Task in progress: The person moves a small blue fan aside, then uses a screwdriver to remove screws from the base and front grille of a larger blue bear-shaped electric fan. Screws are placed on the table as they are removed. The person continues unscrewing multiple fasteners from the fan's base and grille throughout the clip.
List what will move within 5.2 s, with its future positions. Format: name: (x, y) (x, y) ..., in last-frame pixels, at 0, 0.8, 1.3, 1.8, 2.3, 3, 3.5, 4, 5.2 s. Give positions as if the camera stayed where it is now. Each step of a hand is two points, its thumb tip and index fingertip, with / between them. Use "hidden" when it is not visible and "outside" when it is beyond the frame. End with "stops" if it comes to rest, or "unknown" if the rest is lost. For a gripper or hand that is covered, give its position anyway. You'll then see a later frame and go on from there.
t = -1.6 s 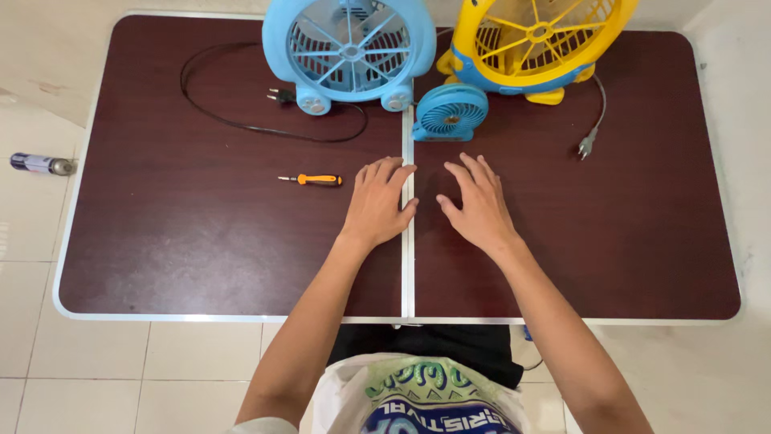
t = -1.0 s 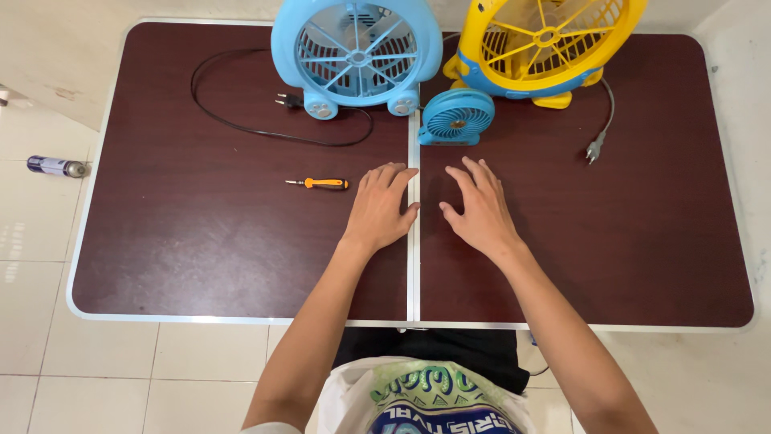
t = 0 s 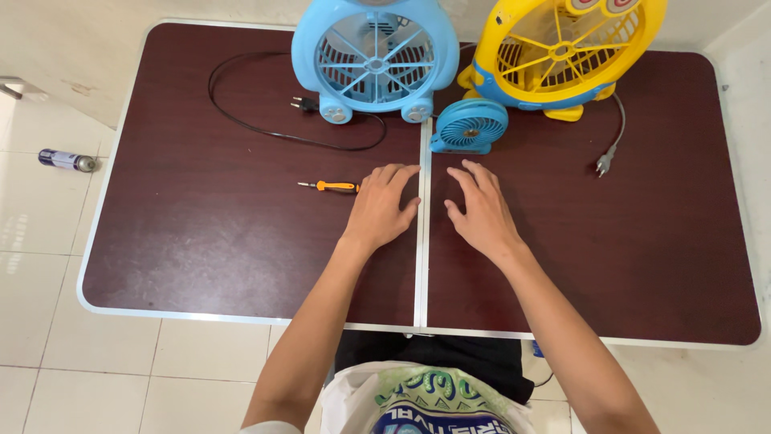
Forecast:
small blue fan: (470, 128) (470, 128) (478, 122) (486, 117) (590, 119) (629, 127) (638, 118) (610, 129) (610, 129)
blue bear-shaped fan: (375, 59) (375, 59) (375, 59) (375, 59) (375, 59) (375, 59) (375, 59) (375, 59) (392, 52)
left hand: (417, 202)/(417, 168) (441, 159)/(435, 99) (459, 141)/(460, 82) (464, 129)/(473, 88) (565, 119)/(583, 79) (605, 126)/(629, 87) (580, 127)/(597, 87) (514, 127)/(521, 79) (326, 81)/(299, 27)
right hand: (448, 206)/(451, 169) (496, 150)/(511, 121) (492, 140)/(512, 85) (500, 131)/(512, 93) (599, 138)/(629, 111) (638, 145)/(668, 121) (646, 141)/(686, 111) (543, 118)/(561, 89) (446, 69)/(457, 17)

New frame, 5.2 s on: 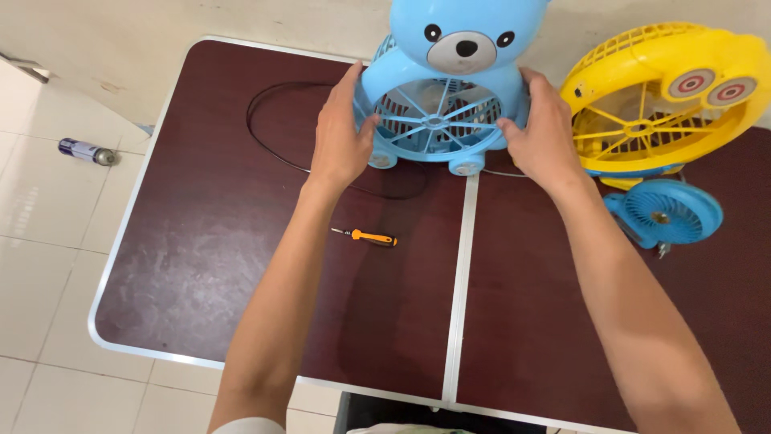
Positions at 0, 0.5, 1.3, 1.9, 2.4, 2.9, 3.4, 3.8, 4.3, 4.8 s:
blue bear-shaped fan: (443, 94) (446, 97) (445, 130) (458, 172) (465, 202) (463, 215) (462, 223) (456, 226) (472, 235) (486, 232)
left hand: (374, 118)/(356, 63) (368, 122)/(364, 82) (369, 129)/(358, 146) (411, 161)/(373, 126) (430, 205)/(387, 149) (439, 225)/(396, 166) (430, 203)/(395, 156) (443, 207)/(410, 156) (459, 215)/(435, 160) (477, 210)/(453, 154)
right hand: (500, 119)/(520, 70) (505, 124)/(515, 84) (527, 137)/(519, 125) (505, 170)/(512, 125) (509, 234)/(530, 147) (502, 255)/(531, 166) (524, 198)/(526, 167) (504, 203)/(521, 166) (520, 224)/(546, 188) (536, 215)/(560, 185)

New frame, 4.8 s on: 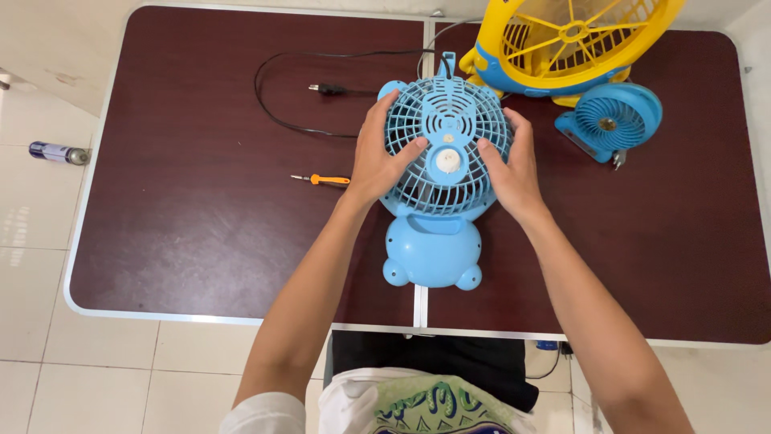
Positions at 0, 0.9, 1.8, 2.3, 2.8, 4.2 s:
blue bear-shaped fan: (442, 169) (446, 151) (445, 138) (445, 138) (445, 138) (436, 118)
orange and black screwdriver: (325, 180) (325, 180) (325, 180) (309, 169) (312, 158) (407, 173)
left hand: (424, 144)/(395, 91) (429, 125)/(402, 73) (326, 144)/(324, 126) (309, 179)/(319, 156) (322, 174)/(327, 158) (408, 184)/(409, 166)
right hand: (483, 143)/(506, 112) (491, 119)/(510, 93) (347, 163)/(335, 141) (342, 187)/(341, 174) (347, 171)/(338, 153) (438, 244)/(427, 182)

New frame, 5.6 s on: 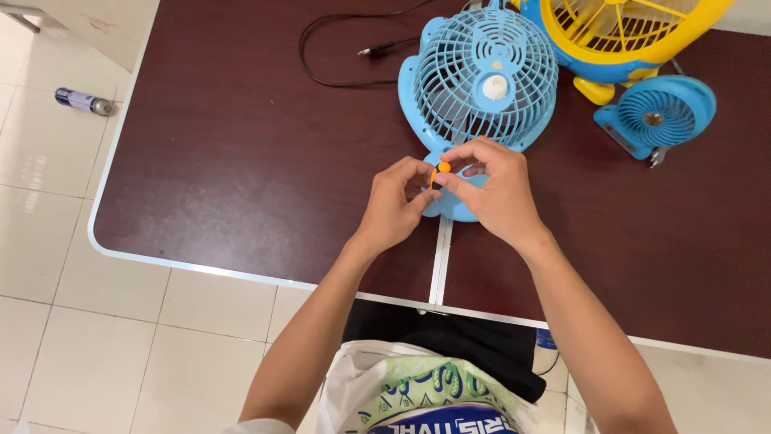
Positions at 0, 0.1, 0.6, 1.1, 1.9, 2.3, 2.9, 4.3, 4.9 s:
left hand: (437, 191)/(436, 176) (437, 191)/(435, 177) (432, 194)/(441, 180) (432, 196)/(440, 182) (435, 190)/(448, 170) (444, 190)/(421, 179) (439, 183)/(456, 148) (458, 190)/(437, 173) (436, 183)/(459, 165)
right hand: (439, 178)/(444, 158) (437, 178)/(442, 160) (430, 183)/(444, 169) (432, 186)/(443, 171) (442, 194)/(457, 165) (430, 206)/(447, 186) (433, 194)/(451, 183) (434, 202)/(447, 182) (435, 197)/(437, 178)

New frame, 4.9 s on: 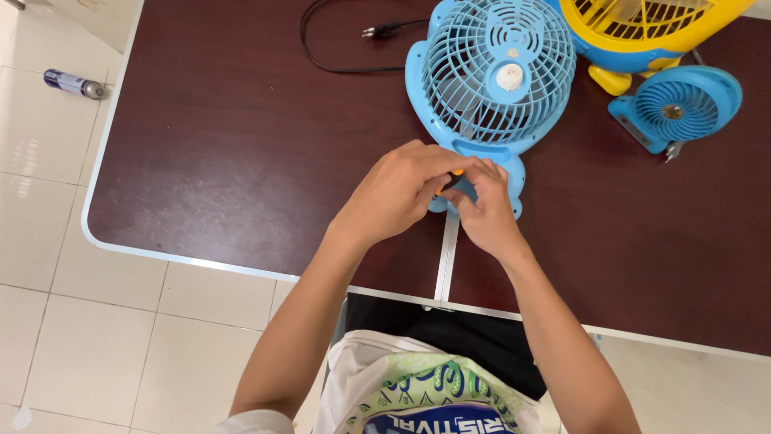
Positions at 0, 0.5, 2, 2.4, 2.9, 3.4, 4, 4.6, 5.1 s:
left hand: (444, 180)/(469, 161) (460, 190)/(439, 172) (452, 181)/(467, 167) (465, 188)/(452, 168) (447, 183)/(467, 159) (464, 185)/(447, 156) (461, 189)/(436, 171) (445, 182)/(453, 159) (448, 183)/(452, 151)

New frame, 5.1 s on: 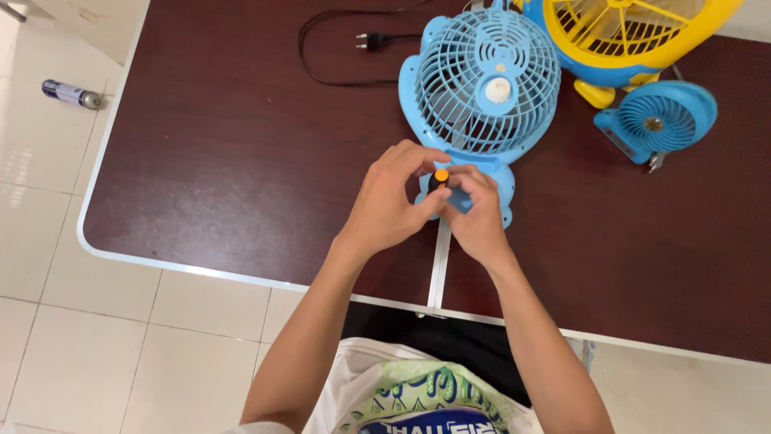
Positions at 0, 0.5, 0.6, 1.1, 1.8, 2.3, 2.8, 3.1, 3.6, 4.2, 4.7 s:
left hand: (443, 192)/(447, 161) (448, 194)/(445, 175) (450, 199)/(436, 180) (449, 188)/(452, 169) (440, 192)/(443, 173) (436, 194)/(442, 168) (437, 195)/(445, 163) (445, 197)/(437, 173) (434, 191)/(435, 168) (437, 193)/(443, 165) (434, 182)/(424, 163)
right hand: (430, 200)/(441, 189) (425, 204)/(440, 185) (428, 202)/(439, 188) (432, 201)/(433, 184) (432, 205)/(439, 185) (433, 203)/(435, 192) (434, 202)/(437, 192) (431, 204)/(437, 184) (432, 199)/(434, 192) (433, 198)/(439, 188) (449, 193)/(448, 188)

